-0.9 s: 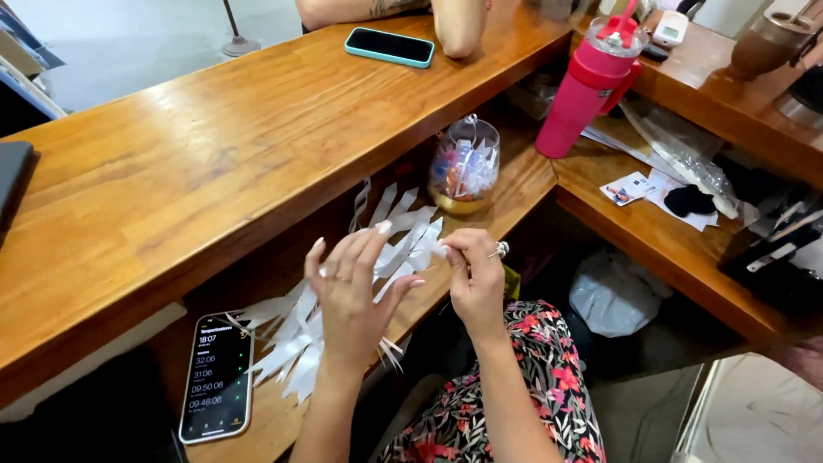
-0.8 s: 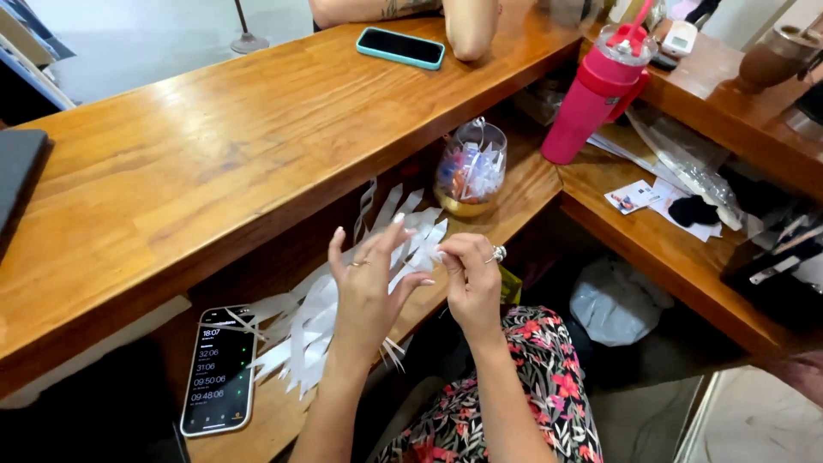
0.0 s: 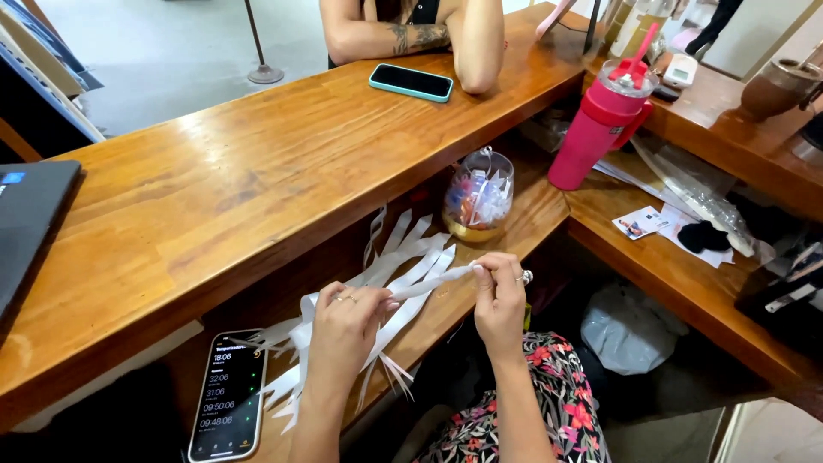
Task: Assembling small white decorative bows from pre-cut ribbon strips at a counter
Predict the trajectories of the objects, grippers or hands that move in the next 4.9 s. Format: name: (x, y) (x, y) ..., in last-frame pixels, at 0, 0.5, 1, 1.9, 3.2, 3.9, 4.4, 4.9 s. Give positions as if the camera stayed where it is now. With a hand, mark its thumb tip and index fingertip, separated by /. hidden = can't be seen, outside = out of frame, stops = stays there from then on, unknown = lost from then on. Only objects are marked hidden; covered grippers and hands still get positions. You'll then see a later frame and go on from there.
white ribbon strip: (414, 288) (408, 286) (390, 291) (378, 305) (367, 278) (374, 281) (378, 254) (378, 254)
pile of white ribbon strips: (379, 283) (379, 283) (379, 283) (379, 283) (350, 280) (347, 295) (326, 270) (326, 270)
left hand: (394, 302)/(387, 303) (354, 303)/(358, 308) (340, 327)/(339, 326) (453, 340)/(427, 285) (291, 264)/(317, 247) (447, 398)/(408, 331) (402, 342)/(368, 296) (390, 325)/(360, 288)
right hand: (481, 267)/(476, 268) (508, 261)/(503, 262) (475, 242)/(472, 244) (474, 244)/(467, 236) (381, 292)/(379, 285) (404, 297)/(401, 290) (386, 298)/(393, 272) (390, 286)/(386, 282)

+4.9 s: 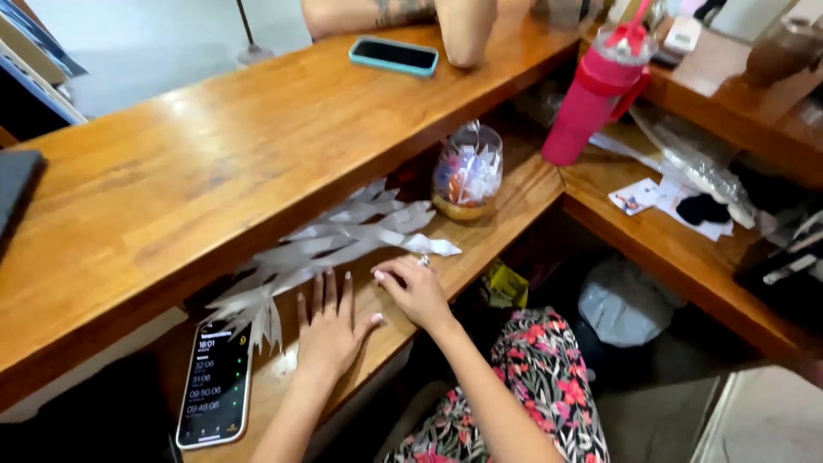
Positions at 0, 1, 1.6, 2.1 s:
white ribbon strip: (360, 235) (383, 255) (391, 286) (399, 272)
left hand: (381, 315)/(350, 278) (393, 265)/(396, 254) (375, 258)/(391, 261) (410, 281)/(401, 270)
right hand: (379, 275)/(374, 272) (416, 269)/(414, 267) (431, 292)/(435, 278) (410, 292)/(403, 275)

